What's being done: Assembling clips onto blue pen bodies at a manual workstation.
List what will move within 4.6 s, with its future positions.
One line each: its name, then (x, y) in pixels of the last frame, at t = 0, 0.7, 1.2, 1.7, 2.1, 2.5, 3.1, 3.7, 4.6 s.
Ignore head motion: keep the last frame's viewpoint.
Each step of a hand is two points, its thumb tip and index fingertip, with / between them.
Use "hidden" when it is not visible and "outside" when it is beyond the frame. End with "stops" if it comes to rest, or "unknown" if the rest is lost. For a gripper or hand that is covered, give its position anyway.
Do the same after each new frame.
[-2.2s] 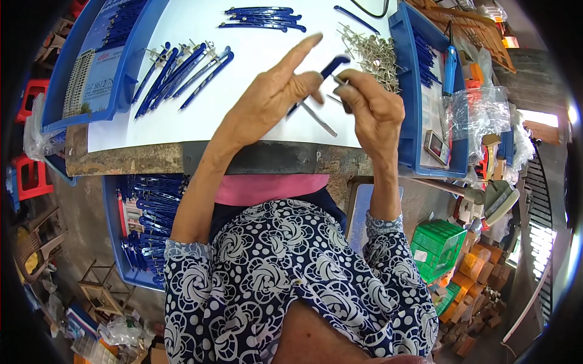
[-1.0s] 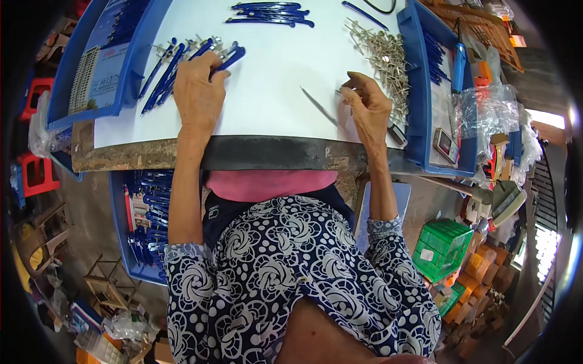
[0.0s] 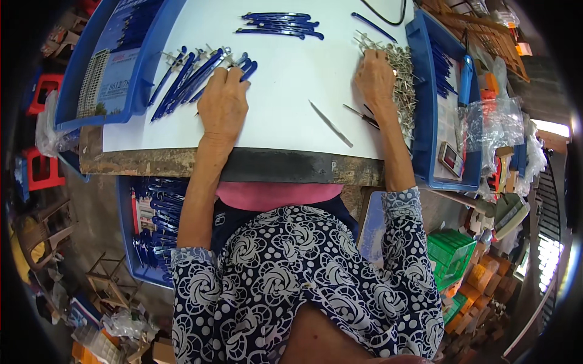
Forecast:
blue pen body: (271, 32) (267, 32) (271, 43) (269, 49) (280, 45) (327, 60) (292, 108) (297, 113) (295, 108)
small metal clip: hidden (346, 89) (346, 101) (343, 109) (343, 111) (358, 107) hidden hidden hidden
left hand: (247, 84)/(240, 77) (280, 34)/(282, 31) (282, 43)/(285, 40) (275, 44)/(282, 42) (284, 47)/(291, 42) (333, 64)/(335, 57) (304, 98)/(305, 92) (304, 103)/(307, 99) (302, 97)/(306, 94)
right hand: (363, 64)/(366, 58) (345, 96)/(349, 85) (345, 110)/(348, 99) (342, 120)/(344, 109) (342, 121)/(343, 110) (360, 117)/(354, 106) (456, 235)/(415, 257) (462, 161)/(411, 181) (456, 145)/(411, 154)

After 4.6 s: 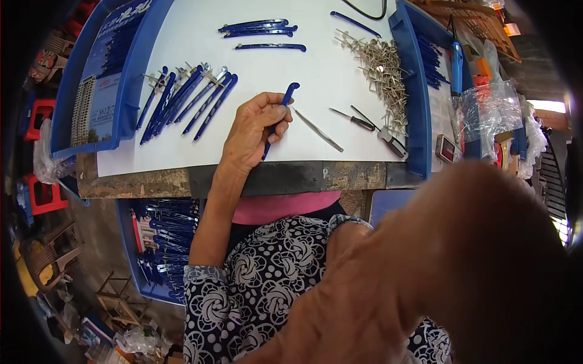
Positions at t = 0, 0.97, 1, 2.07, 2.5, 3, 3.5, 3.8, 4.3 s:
blue pen body: (278, 119) (275, 121) (276, 123) (282, 137) stops
small metal clip: hidden (372, 172) (363, 166) (303, 125) (305, 126) (305, 129) stops
left hand: (285, 107)/(289, 103) (281, 106)/(287, 101) (281, 108)/(288, 102) (286, 121)/(298, 119) (290, 123)/(301, 119) (290, 124)/(302, 122) (291, 125)/(302, 122) (301, 131)/(304, 122) (303, 133)/(303, 126)
right hand: (442, 152)/(388, 167) (421, 159)/(368, 161) (397, 151)/(356, 152) (314, 130)/(301, 129) (317, 130)/(301, 130) (320, 131)/(302, 131) (322, 133)/(304, 134) (321, 134)/(303, 133) (319, 137)/(305, 132)

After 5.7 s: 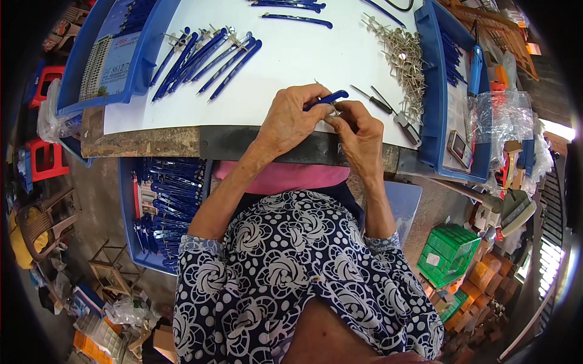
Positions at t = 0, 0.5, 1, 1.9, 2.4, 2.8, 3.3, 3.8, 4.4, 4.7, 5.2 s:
small metal clip: (333, 111) (333, 112) (332, 110) (333, 107) (329, 104) (329, 99) (339, 95) (341, 93) (337, 98) (340, 100) (340, 106)
left hand: (330, 108)/(329, 105) (328, 109)/(329, 106) (326, 108)/(325, 106) (326, 103)/(323, 103) (326, 100)/(322, 104) (323, 93)/(325, 96) (324, 89)/(329, 93) (329, 92)/(339, 92) (335, 96)/(342, 98) (339, 101)/(342, 104) (336, 105)/(340, 103)
right hand: (332, 118)/(336, 109) (337, 116)/(337, 107) (333, 116)/(332, 106) (328, 112)/(330, 103) (328, 111)/(329, 103) (322, 108)/(332, 92) (332, 101)/(337, 85) (344, 100)/(341, 92) (339, 107)/(332, 105) (345, 108)/(336, 107) (344, 112)/(336, 112)

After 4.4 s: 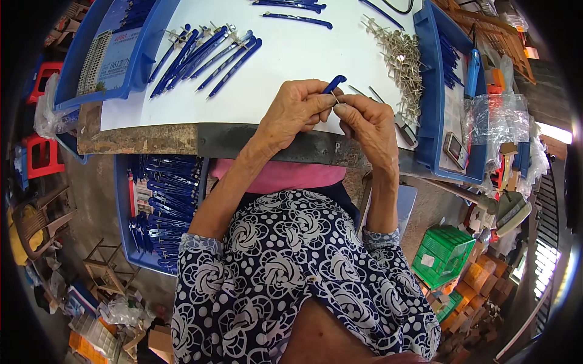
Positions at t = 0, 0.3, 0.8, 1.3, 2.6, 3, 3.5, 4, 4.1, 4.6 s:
left hand: (334, 96)/(340, 98) (338, 101)/(341, 104) (334, 105)/(338, 103) (331, 107)/(333, 103) (325, 103)/(326, 98) (325, 102)/(323, 99) (324, 101)/(325, 97) (327, 100)/(324, 99) (326, 100)/(323, 100) (327, 106)/(326, 107)
right hand: (338, 107)/(331, 105) (343, 108)/(335, 107) (343, 111)/(334, 112) (335, 117)/(331, 114) (332, 113)/(329, 111) (332, 112)/(330, 109) (326, 110)/(327, 107) (333, 111)/(329, 108) (330, 112)/(329, 109) (321, 117)/(333, 105)

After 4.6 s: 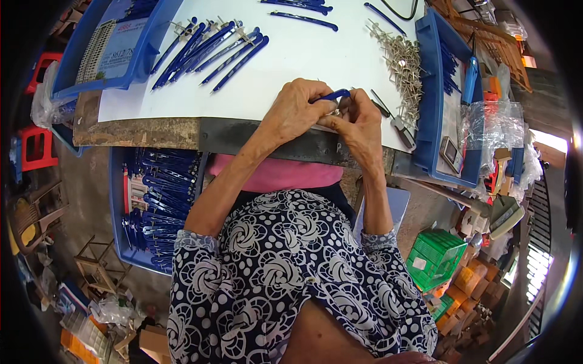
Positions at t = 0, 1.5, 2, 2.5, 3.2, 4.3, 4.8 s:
small metal clip: (339, 108) (343, 108) (339, 110) (339, 111) (335, 109) (339, 99) (342, 95)
left hand: (331, 107)/(329, 107) (335, 105)/(332, 108) (332, 103)/(331, 108) (331, 103)/(332, 108) (328, 106)/(329, 109) (334, 92)/(336, 95) (326, 86)/(336, 87)
right hand: (324, 117)/(336, 105) (339, 111)/(332, 115) (350, 110)/(333, 122) (352, 105)/(332, 121) (336, 112)/(331, 116) (324, 105)/(333, 89) (335, 97)/(344, 84)

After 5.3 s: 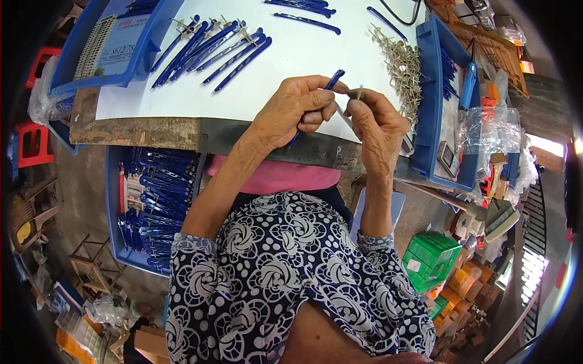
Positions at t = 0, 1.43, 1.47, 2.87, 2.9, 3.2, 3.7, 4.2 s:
small metal clip: (356, 96) (344, 103) (344, 103) (343, 116) (343, 116) (343, 113) stops
left hand: (331, 94)/(345, 93) (339, 104)/(341, 104) (339, 104)/(340, 104) (339, 109)/(342, 102) (339, 109)/(341, 102) (338, 108)/(341, 100) (333, 106)/(338, 98) (332, 105)/(338, 99)
right hand: (355, 100)/(354, 93) (347, 107)/(340, 107) (347, 108)/(340, 108) (344, 118)/(339, 114) (344, 117)/(340, 115) (338, 118)/(337, 117) (336, 115)/(334, 114) (338, 112)/(336, 111)

